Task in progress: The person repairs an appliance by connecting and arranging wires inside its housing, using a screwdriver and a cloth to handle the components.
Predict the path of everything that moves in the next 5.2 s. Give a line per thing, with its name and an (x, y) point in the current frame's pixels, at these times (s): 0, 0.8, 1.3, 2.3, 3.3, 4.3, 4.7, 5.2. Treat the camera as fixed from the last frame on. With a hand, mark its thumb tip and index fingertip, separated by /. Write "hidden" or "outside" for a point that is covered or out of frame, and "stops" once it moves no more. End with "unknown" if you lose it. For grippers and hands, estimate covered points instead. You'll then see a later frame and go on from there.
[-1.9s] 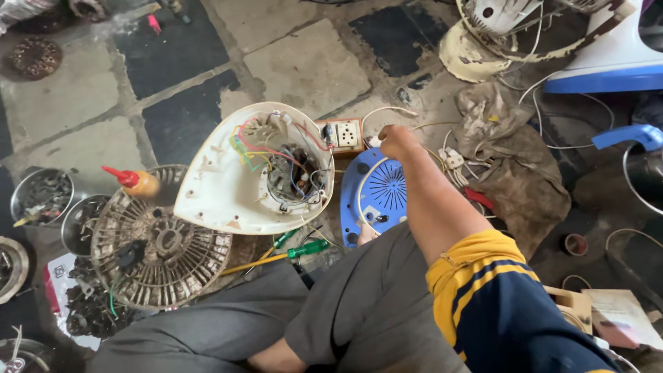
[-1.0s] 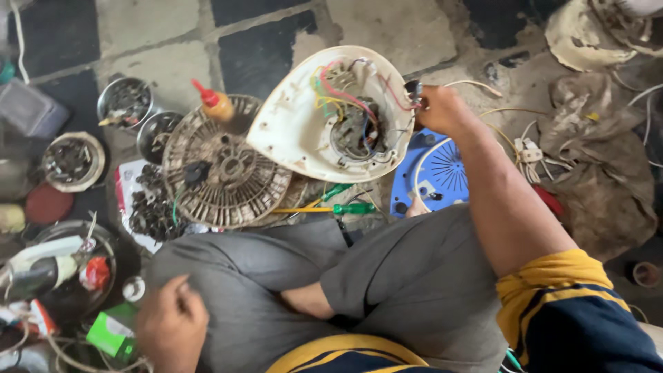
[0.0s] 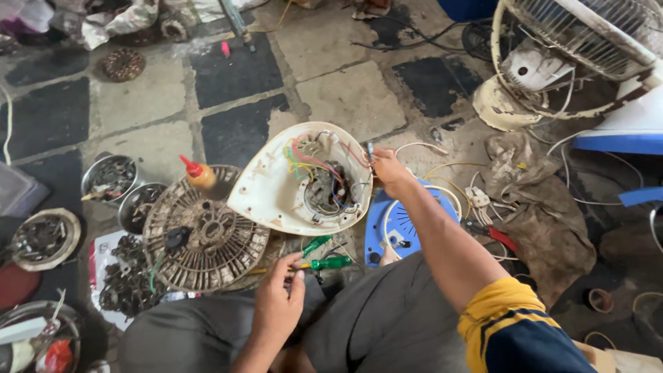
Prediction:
cream mixer grinder housing: (304, 180) (281, 171) (279, 161) (283, 173) stops
cream power cord with plug: (386, 216) (394, 213) (397, 161) (393, 246) (267, 287) (282, 276) (288, 273) (242, 285)
left hand: (300, 277)/(299, 259) (373, 158)/(371, 139) (341, 175)/(340, 161) (365, 287)/(393, 273) (179, 317)/(182, 299) (138, 286)/(137, 280) (44, 355)/(37, 349) outside
right hand: (366, 153)/(358, 154) (366, 168)/(365, 142) (456, 152)/(464, 147) (406, 270)/(425, 241) (423, 158)/(433, 141) (365, 158)/(376, 144) (366, 159)/(375, 144) (370, 165)/(379, 151)

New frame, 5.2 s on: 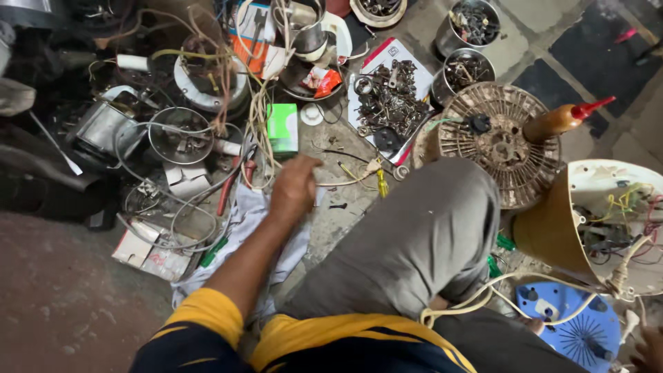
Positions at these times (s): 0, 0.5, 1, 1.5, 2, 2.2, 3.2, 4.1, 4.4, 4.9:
cream mixer grinder housing: (599, 223) (599, 223) (599, 223) (599, 223) (599, 223) (599, 223) (493, 291) (508, 285) (505, 287) (519, 292)
small round white knob: hidden hidden (424, 220) (454, 223) (521, 283) (573, 325) outside (597, 324) (603, 323) (636, 343)
left hand: (307, 175)/(314, 164) (346, 229)/(361, 203) (363, 229)/(375, 209) (356, 236)/(363, 221) (329, 203)/(330, 195) (333, 166)/(333, 160) (474, 246)/(481, 228) (479, 241)/(484, 227) (475, 241)/(480, 226) (486, 247)/(490, 217)
right hand: (608, 314)/(629, 317) (597, 303)/(610, 298) (546, 243)/(547, 229) (455, 231)/(455, 214) (523, 292)/(542, 274) (571, 337)/(594, 322) outside (632, 341)/(620, 330) (629, 341)/(630, 333) (646, 359)/outside

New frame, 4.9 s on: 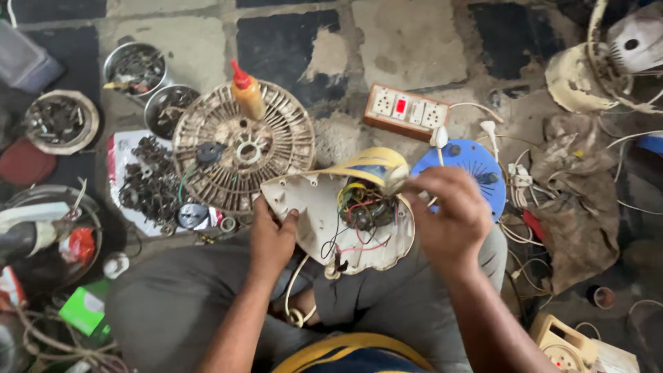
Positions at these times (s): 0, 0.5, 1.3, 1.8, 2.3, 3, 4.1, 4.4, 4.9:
cream mixer grinder housing: (342, 212) (331, 214) (344, 180) (345, 135) stops
cream power cord with plug: (291, 285) (291, 285) (291, 285) (316, 244) (334, 242) (326, 248) stops
small round white knob: (396, 183) (225, 263) (186, 258) (163, 256) stops
left hand: (293, 211)/(272, 189) (224, 269)/(210, 243) (282, 192)/(278, 198) (284, 129)/(279, 138) (243, 218)/(238, 214) (258, 224)/(253, 223) (266, 226)/(261, 224) stops
right hand: (399, 195)/(406, 184) (336, 251)/(335, 245) (394, 187)/(393, 157) (423, 143)/(440, 119) (424, 134)/(441, 116) (419, 109)/(412, 106) (407, 111)/(396, 112) stops

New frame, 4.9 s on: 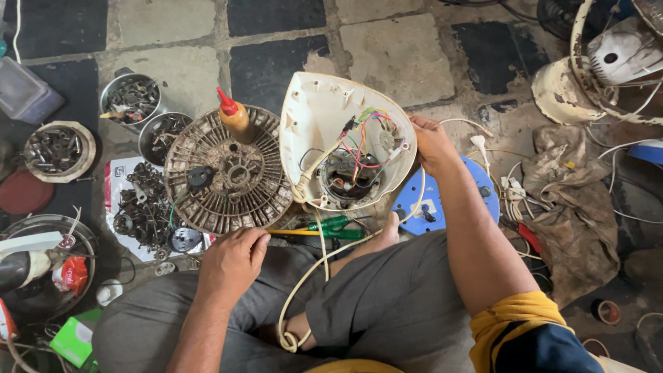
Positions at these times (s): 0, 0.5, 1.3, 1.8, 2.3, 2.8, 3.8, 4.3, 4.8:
left hand: (266, 237)/(262, 235) (266, 237)/(262, 235) (267, 238)/(262, 236) (268, 237)/(263, 235) (267, 237)/(263, 235) (267, 237)/(262, 236) (268, 240)/(263, 237) (270, 242)/(265, 242) (281, 241)/(276, 237)
right hand: (399, 119)/(391, 119) (402, 135)/(393, 124) (397, 140)/(401, 126) (405, 120)/(392, 118) (406, 119)/(394, 118) (404, 124)/(397, 111) (435, 116)/(437, 108) (414, 137)/(430, 123) (421, 131)/(440, 121)

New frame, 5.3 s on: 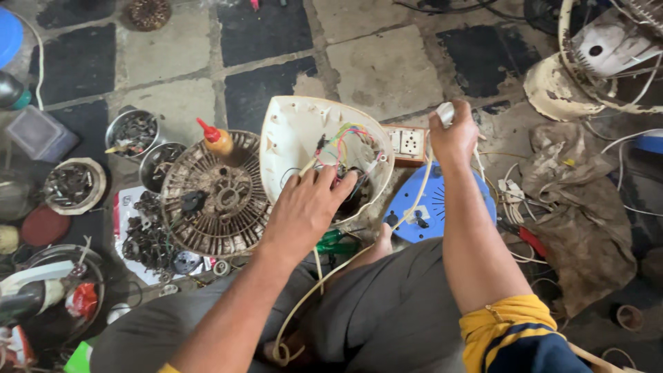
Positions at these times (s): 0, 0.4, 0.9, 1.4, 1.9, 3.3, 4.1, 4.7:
cream mixer grinder housing: (325, 155) (325, 155) (325, 155) (325, 155) (325, 155) (320, 169) (326, 172) (326, 170)
cream power cord with plug: (334, 273) (341, 267) (340, 269) (345, 268) (345, 266) (353, 258) (355, 261) (356, 252)
rotary switch with coloured wires: (349, 135) (349, 135) (349, 135) (344, 140) (350, 144) (347, 145) (347, 148) (349, 153)
left hand: (333, 201)/(345, 176) (343, 193)/(341, 170) (345, 200)/(334, 194) (339, 124)/(338, 113) (348, 122)/(349, 115) (361, 186)/(358, 184) (340, 133)/(332, 132) (340, 142)/(339, 142)
right hand: (432, 114)/(453, 102) (426, 118)/(443, 105) (423, 120)/(439, 106) (424, 124)/(439, 113) (371, 153)/(372, 132) (377, 131)/(379, 117) (377, 144)/(365, 137) (383, 145)/(367, 141)

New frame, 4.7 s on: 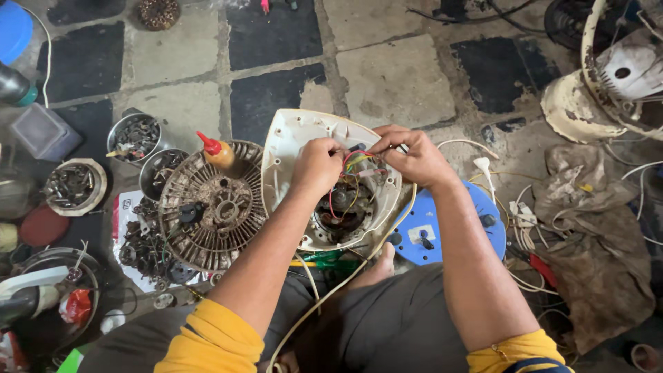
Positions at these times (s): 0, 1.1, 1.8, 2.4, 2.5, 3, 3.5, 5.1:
cream mixer grinder housing: (330, 179) (325, 184) (318, 194) (320, 195) (319, 196) (322, 194) (329, 193) (317, 155)
cream power cord with plug: (357, 269) (352, 263) (295, 281) (290, 285) (289, 288) (293, 293) (319, 284) (522, 326)
rotary switch with coloured wires: (355, 160) (354, 159) (354, 171) (355, 172) (355, 173) (357, 171) (359, 166) (353, 128)
left hand: (345, 153)/(344, 152) (348, 158)/(350, 151) (342, 164)/(344, 161) (342, 161)/(344, 159) (341, 160)/(344, 157) (345, 161)/(348, 157) (349, 161)/(349, 160) (203, 289)/(204, 283)
right hand: (389, 158)/(372, 153) (383, 156)/(368, 143) (380, 169)/(363, 145) (380, 170)/(365, 148) (379, 171)/(365, 148) (381, 167)/(368, 147) (382, 161)/(368, 138) outside

